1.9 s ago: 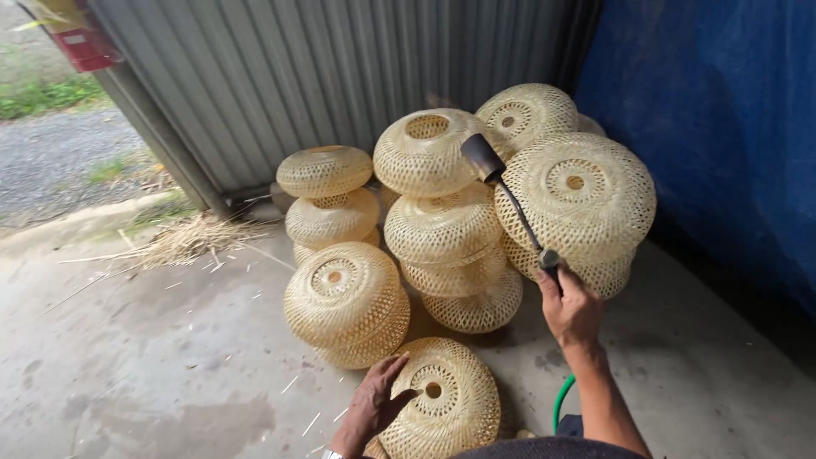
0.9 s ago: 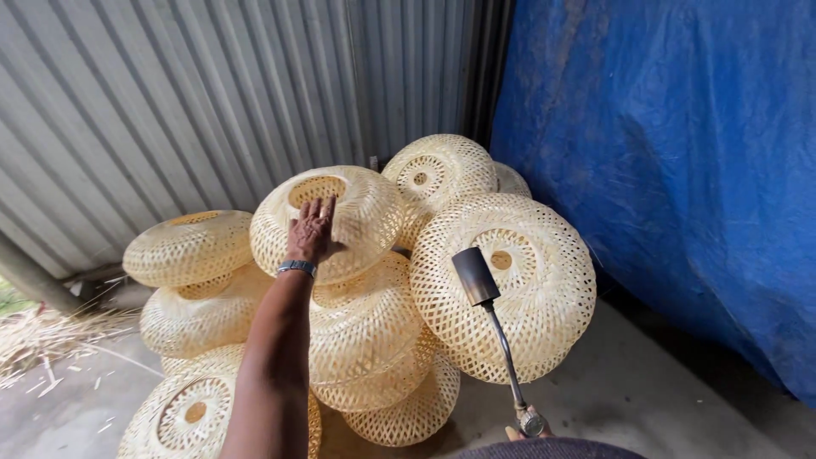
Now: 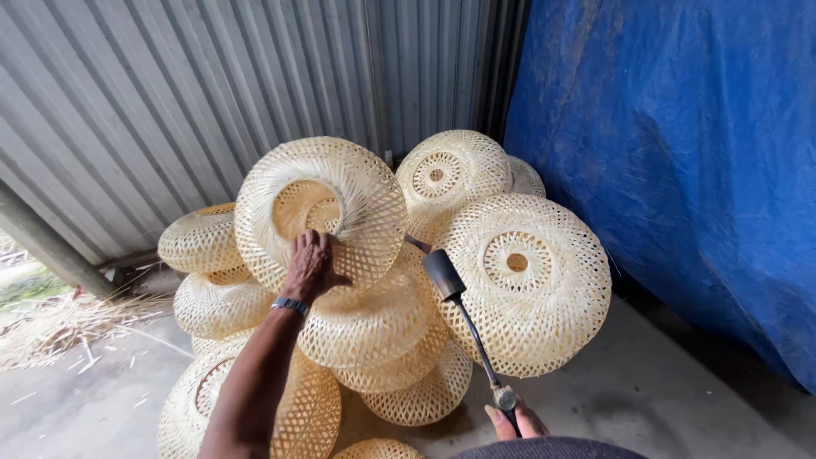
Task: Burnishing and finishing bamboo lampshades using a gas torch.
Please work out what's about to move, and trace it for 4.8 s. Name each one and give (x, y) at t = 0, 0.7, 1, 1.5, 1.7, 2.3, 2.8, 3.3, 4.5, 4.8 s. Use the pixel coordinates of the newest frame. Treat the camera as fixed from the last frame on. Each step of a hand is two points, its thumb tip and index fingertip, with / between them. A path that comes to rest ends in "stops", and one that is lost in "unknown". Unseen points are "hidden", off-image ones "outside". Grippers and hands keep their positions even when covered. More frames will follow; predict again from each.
gas torch with green hose: hidden (563, 339) (606, 395) outside outside outside (594, 437) (595, 439) outside (478, 452)
woven bamboo lampshade: (320, 214) outside outside outside outside outside outside stops
woven bamboo lampshade: (520, 283) (520, 283) (520, 283) (520, 283) (520, 283) (520, 283) outside (580, 436) (609, 433) (609, 433)
woven bamboo lampshade: outside outside outside outside outside outside outside (693, 434) (730, 454) (730, 454)
left hand: (351, 289)/(328, 239) outside outside outside outside outside outside outside/(518, 439) outside outside

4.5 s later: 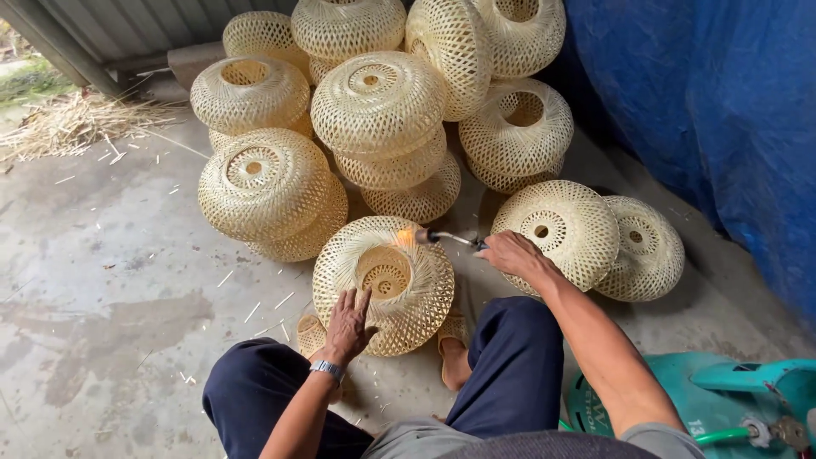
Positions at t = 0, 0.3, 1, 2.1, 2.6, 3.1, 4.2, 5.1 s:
gas torch with green hose: (456, 238) (454, 233) (371, 223) (348, 266) (374, 325) (441, 337) (483, 257) (405, 221)
left hand: (374, 334)/(369, 290) (361, 349)/(337, 315) (362, 344)/(344, 322) (314, 331)/(300, 315) (303, 335)/(281, 323) (304, 330)/(285, 319) (310, 334)/(293, 319) (319, 332)/(304, 317)
right hand: (479, 254)/(497, 254) (473, 248)/(493, 247) (397, 226)/(418, 217) (374, 270)/(388, 269) (404, 327)/(417, 322) (471, 342)/(485, 334) (504, 268)/(527, 278) (423, 232)/(446, 239)

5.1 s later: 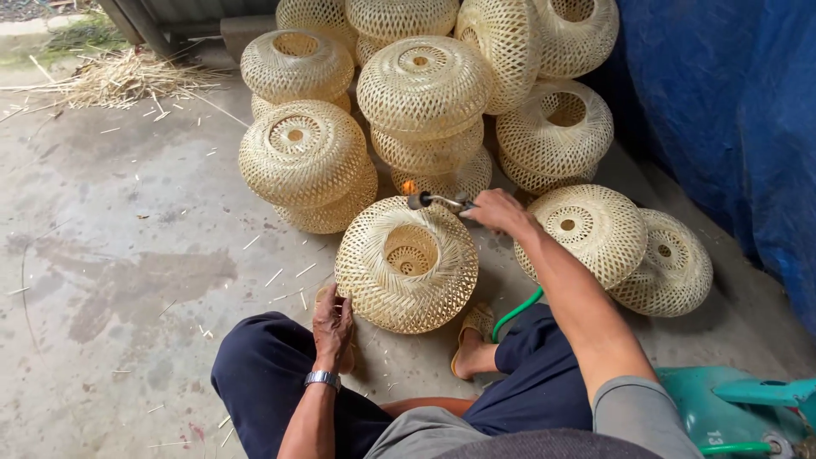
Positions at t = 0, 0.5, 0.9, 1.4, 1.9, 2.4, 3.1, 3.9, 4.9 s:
gas torch with green hose: (446, 201) (412, 293) (461, 329) (440, 332) (417, 330) (444, 266) (457, 259) (436, 246) (445, 267)
woven bamboo lampshade: (407, 263) (407, 263) (407, 263) (407, 263) (407, 263) (407, 263) (404, 258) (363, 233) (396, 204)
left hand: (348, 297)/(335, 281) (324, 296)/(306, 281) (323, 295)/(304, 281) (321, 292)/(302, 278) (324, 288)/(306, 274) (364, 296)/(359, 282) (415, 306)/(411, 270) (391, 282)/(389, 276) (378, 286)/(377, 284)
right hand: (463, 214)/(484, 224) (448, 301)/(457, 292) (493, 339)/(505, 329) (473, 347)/(481, 336) (463, 351)/(466, 339) (471, 289)/(484, 285) (483, 298)/(493, 281) (466, 254)/(465, 257) (474, 271)/(494, 275)

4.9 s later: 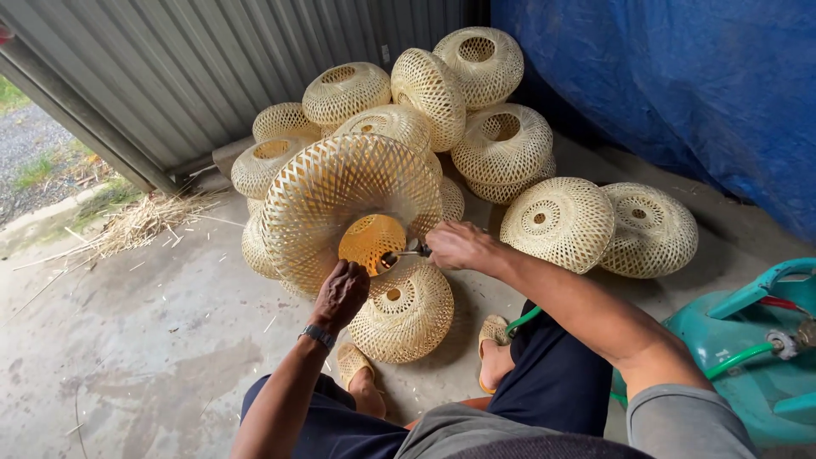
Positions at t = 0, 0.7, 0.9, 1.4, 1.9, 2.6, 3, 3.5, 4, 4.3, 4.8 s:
gas torch with green hose: (408, 254) (401, 244) (406, 245) (417, 245) (420, 242) (417, 253) (415, 253) (408, 258) (410, 252) (411, 243) (411, 233)
woven bamboo lampshade: (354, 214) (406, 225) (407, 222) (406, 231) (402, 242) (378, 243) (379, 243) (381, 244) (413, 251) (402, 252) (370, 270)
left hand: (361, 287)/(359, 286) (360, 287)/(357, 286) (364, 286)/(360, 286) (379, 283)/(374, 283) (382, 282)/(376, 285) (382, 288)/(380, 291) (381, 290)/(378, 293) (376, 289)/(374, 293) (383, 299)/(375, 301) (386, 306)/(377, 297) (409, 287)/(405, 265)
right hand: (432, 250)/(450, 250) (435, 255)/(452, 264) (439, 257)/(450, 261) (445, 259)/(460, 257) (459, 258)/(461, 254) (446, 267)/(453, 262) (443, 267)/(457, 264) (440, 277)/(456, 273) (442, 271)/(441, 274) (444, 271)/(451, 279) (442, 268)/(442, 246)

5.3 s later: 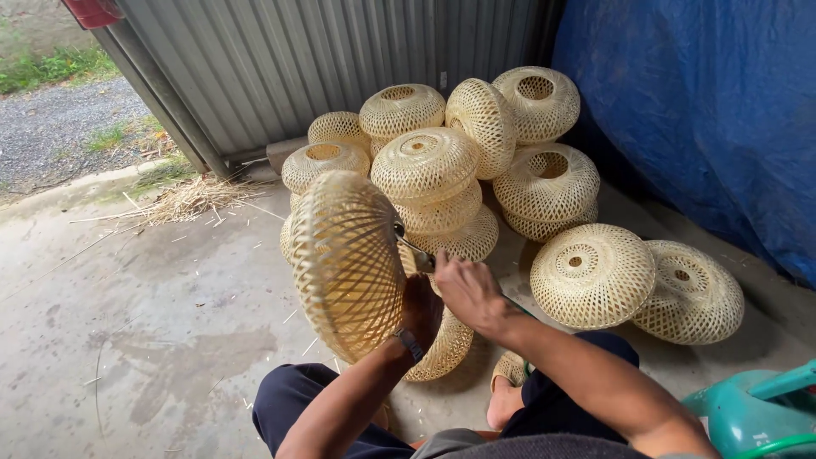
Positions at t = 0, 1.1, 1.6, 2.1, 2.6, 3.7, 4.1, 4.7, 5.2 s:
gas torch with green hose: (414, 249) (408, 242) (407, 245) (422, 275) (424, 246) (448, 242) (435, 288) (434, 251) (426, 257)
woven bamboo lampshade: (348, 265) (345, 239) (353, 234) (389, 230) (390, 235) (397, 238) (401, 248) (359, 264) (363, 243)
left hand: (428, 302)/(420, 301) (385, 308)/(385, 304) (383, 303)/(384, 302) (378, 310)/(384, 300) (387, 310)/(389, 305) (413, 305)/(413, 300) (421, 308)/(423, 303) (431, 301)/(424, 305) (399, 303)/(405, 289)
right hand: (453, 264)/(451, 257) (439, 254)/(441, 259) (452, 256)/(453, 265) (451, 283)/(473, 284) (462, 273)/(464, 258) (475, 274)/(478, 250) (462, 299)/(463, 293) (472, 271)/(466, 254) (469, 296)/(465, 277)

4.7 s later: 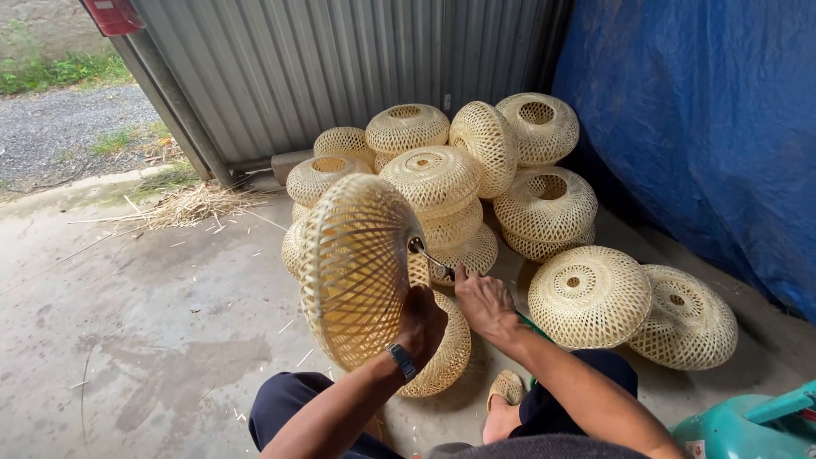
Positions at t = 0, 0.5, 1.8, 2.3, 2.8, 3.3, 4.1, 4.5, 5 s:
gas torch with green hose: (436, 261) (430, 267) (509, 242) (497, 235) (495, 238) (441, 260) (372, 297) (375, 287) (375, 287)
woven bamboo lampshade: (361, 272) (368, 251) (83, 331) (36, 371) (59, 338) (125, 292) (151, 285) (129, 247) (163, 270)
left hand: (430, 312)/(423, 316) (400, 311)/(406, 298) (57, 388)/(46, 368) (50, 406)/(28, 393) (111, 422)/(103, 395) (115, 377)/(117, 338) (136, 341)/(137, 301) (122, 328)/(123, 297) (135, 307)/(153, 282)
right hand: (473, 283)/(468, 267) (472, 306)/(467, 288) (546, 290)/(540, 291) (538, 287)/(530, 280) (534, 288)/(526, 281) (501, 303)/(494, 300) (428, 335)/(419, 309) (431, 331)/(422, 310) (425, 325)/(421, 297)

